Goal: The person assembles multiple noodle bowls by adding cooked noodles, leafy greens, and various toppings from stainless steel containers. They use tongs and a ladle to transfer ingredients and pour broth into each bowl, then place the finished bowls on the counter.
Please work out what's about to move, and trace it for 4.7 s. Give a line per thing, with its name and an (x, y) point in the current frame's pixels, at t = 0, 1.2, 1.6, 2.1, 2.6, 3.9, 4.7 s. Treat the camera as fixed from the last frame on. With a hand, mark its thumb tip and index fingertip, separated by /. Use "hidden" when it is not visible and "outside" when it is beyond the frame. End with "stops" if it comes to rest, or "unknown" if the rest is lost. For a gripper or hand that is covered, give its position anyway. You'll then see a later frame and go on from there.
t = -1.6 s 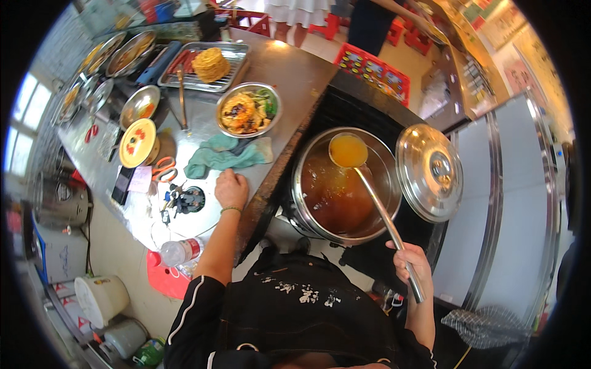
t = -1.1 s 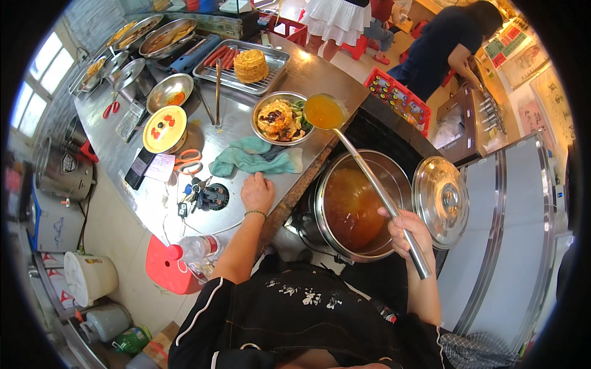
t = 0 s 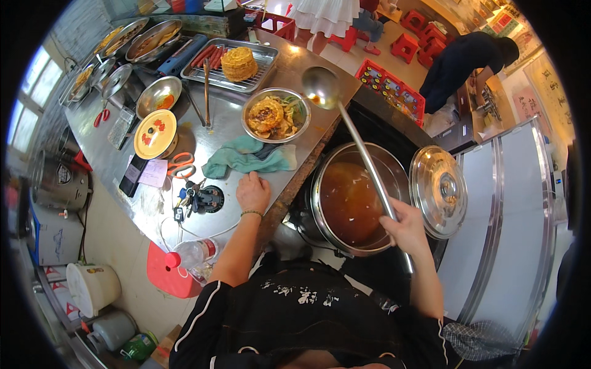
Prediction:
long steel ladle: (352, 131) (378, 222) (373, 198) (330, 147) (331, 121) (402, 129) (263, 102)
steel bowl of noodles with toppings: (276, 115) (276, 115) (276, 115) (276, 115) (276, 114) (310, 72) (293, 67)
left hand: (262, 179)/(257, 180) (260, 178)/(255, 179) (262, 179)/(256, 179) (256, 145)/(257, 148) (251, 131)/(251, 132) (278, 87)/(281, 84) (289, 172)/(289, 171)
right hand: (384, 218)/(379, 203) (393, 268)/(385, 264) (405, 263)/(393, 254) (378, 206)/(365, 201) (374, 186)/(365, 180) (401, 223)/(399, 209) (330, 183)/(320, 162)

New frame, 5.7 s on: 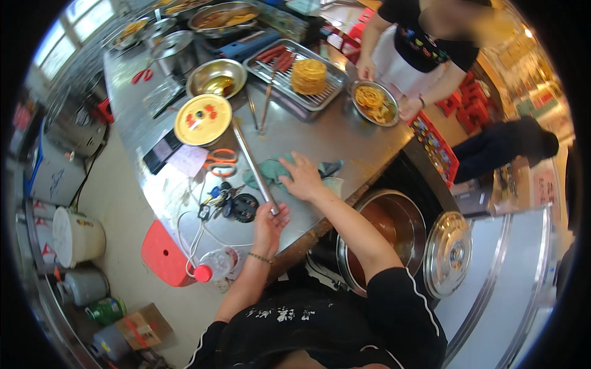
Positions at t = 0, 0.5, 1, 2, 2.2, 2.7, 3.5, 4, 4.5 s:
long steel ladle: (243, 143) (249, 133) (264, 130) (255, 137) (255, 140) (252, 144) stops
green cleaning cloth: (288, 173) (356, 143) (338, 147) (298, 191) stops
steel pot lid: (448, 254) (448, 254) (448, 254) (448, 254) (448, 255) (439, 256) (389, 239) (385, 251) (385, 251)
left hand: (268, 202)/(273, 203) (264, 208)/(269, 205) (278, 203)/(278, 200) (273, 205)/(273, 207) (274, 206)/(272, 206) (272, 218)/(260, 207) (312, 283)/(305, 274) (266, 322)/(261, 314) (203, 349)/(202, 343)
right hand: (286, 176)/(286, 159) (368, 144)/(367, 134) (335, 157)/(337, 140) (409, 194)/(414, 185) (454, 236)/(458, 235) (442, 251)/(447, 252) (387, 235)/(394, 231) (367, 257)/(371, 251) (224, 339)/(223, 330)

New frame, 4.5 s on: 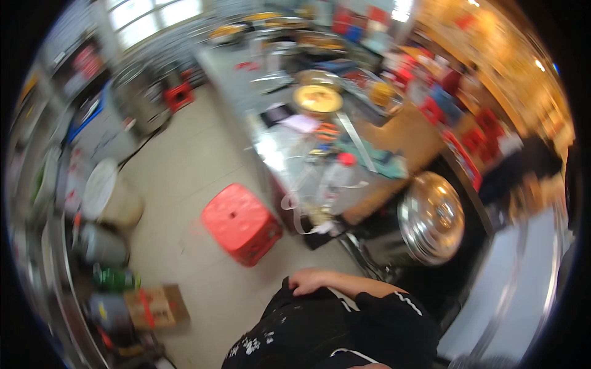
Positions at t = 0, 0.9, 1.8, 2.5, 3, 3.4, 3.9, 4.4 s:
pair of long dark chopsticks: hidden hidden hidden (135, 25) (135, 25) (134, 27) (151, 19) (174, 45)
left hand: (258, 317)/(254, 313) (191, 207)/(192, 207) (146, 164)/(147, 169) (139, 98)/(140, 101) (149, 81)/(149, 84) (149, 74)/(150, 76) (159, 60)/(161, 63) (164, 58)/(165, 61)
right hand: (297, 294)/(294, 288) (203, 204)/(207, 204) (174, 118)/(180, 117) (152, 58)/(153, 59) (144, 32)/(145, 33) (132, 26)/(136, 26) (153, 18)/(154, 19) (180, 45)/(181, 46)

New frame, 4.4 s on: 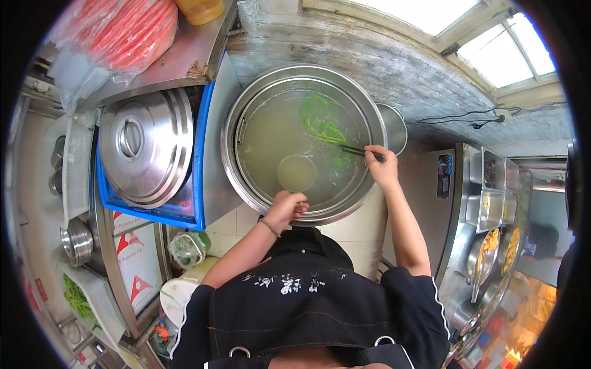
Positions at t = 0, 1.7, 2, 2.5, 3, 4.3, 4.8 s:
pair of long dark chopsticks: (356, 151) (323, 178) (329, 178) (373, 173) (420, 233) hidden hidden
steel noodle strainer with wooden handle: (296, 174) (311, 164) (315, 164) (314, 168) (313, 152) (305, 148) (297, 162)
portion of white noodles: (296, 173) (310, 158) (313, 157) (309, 164) (309, 144) (310, 141) (303, 157)
left hand: (305, 195)/(304, 195) (314, 210)/(312, 209) (316, 207)/(314, 208) (309, 212)/(308, 214) (326, 210)/(327, 212) (78, 252)/(87, 262) (64, 257)/(65, 264)
right hand: (369, 152)/(368, 148) (332, 175)/(329, 169) (333, 176)/(330, 170) (389, 165)/(383, 162) (394, 183)/(390, 194) (318, 185)/(315, 182) (302, 200)/(303, 199)

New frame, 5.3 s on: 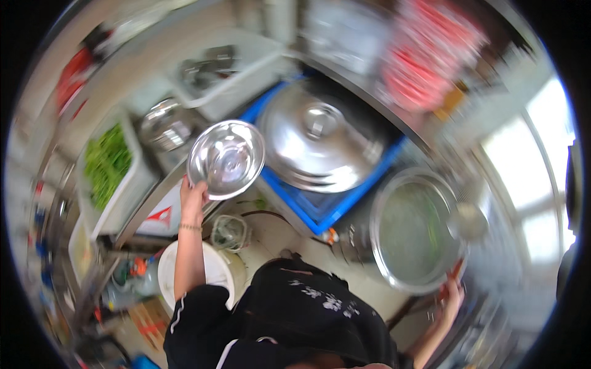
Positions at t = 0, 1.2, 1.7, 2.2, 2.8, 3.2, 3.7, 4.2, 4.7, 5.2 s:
pair of long dark chopsticks: hidden hidden hidden hidden hidden (268, 137) (328, 115) (446, 246) (454, 243) (441, 242)
steel noodle strainer with wooden handle: (467, 223) (427, 252) (420, 201) (410, 137) (323, 107) (219, 64) (203, 76) stops
shallow steel bowl: (226, 160) (418, 275) (426, 257) (374, 230) (261, 175) (191, 193) (239, 179) (392, 217) (433, 240) (439, 244)
portion of white noodles: (468, 221) (428, 254) (398, 236) (357, 212) (300, 181) (239, 207) (258, 203) (339, 225) (370, 245) (374, 247)
left hand: (204, 182)/(201, 173) (360, 244)/(358, 240) (374, 232)/(376, 228) (327, 220)/(332, 213) (270, 201)/(275, 193) (226, 226)/(229, 221) (236, 222)/(239, 218) (310, 235)/(313, 229) (346, 256)/(348, 250) (350, 258)/(353, 251)
right hand: (443, 278)/(441, 279) (426, 297)/(423, 302) (410, 287)/(418, 283) (406, 257)/(417, 249) (352, 215)/(354, 208) (243, 84)/(247, 93) (339, 82)/(338, 103) (468, 236)/(462, 244) (467, 239)/(462, 243) (451, 240)/(449, 240)

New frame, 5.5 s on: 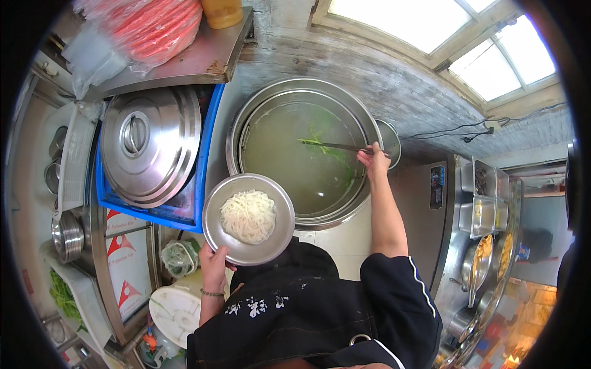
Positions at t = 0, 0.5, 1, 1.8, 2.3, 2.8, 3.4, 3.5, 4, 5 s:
pair of long dark chopsticks: (344, 147) (350, 136) (338, 136) (366, 153) (386, 141) (351, 186) (372, 172) (360, 169) (375, 164) (318, 190)
shallow steel bowl: (248, 219) (250, 217) (240, 224) (250, 204) (264, 187) (269, 176) (247, 184) (244, 187) (238, 194) (244, 177)
portion of white noodles: (248, 217) (249, 214) (240, 221) (250, 203) (263, 187) (265, 180) (245, 188) (243, 191) (236, 197) (243, 181)
bunch of blanched leafy greens: (320, 146) (319, 147) (318, 147) (315, 146) (333, 130) (266, 167) (249, 173) (246, 175) (239, 183) (242, 171)
small sprig of blanched greens: hidden hidden hidden (345, 186) (345, 186) (345, 186) (345, 186) (345, 186) (326, 172) (198, 235)
left hand: (227, 246)/(227, 237) (227, 242)/(227, 233) (221, 251)/(221, 242) (229, 227)/(231, 220) (243, 207)/(244, 201) (247, 199)/(248, 191) (228, 212)/(227, 200) (225, 214)/(223, 203) (221, 220)/(221, 210) (227, 206)/(228, 198)
right hand: (376, 142)/(369, 146) (363, 128)/(360, 125) (339, 128)/(343, 128) (414, 151)/(403, 154) (449, 149)/(435, 148) (402, 171)/(389, 168) (387, 162)/(384, 161) (365, 166)/(365, 165) (400, 152)/(395, 155) (365, 185)/(355, 179)

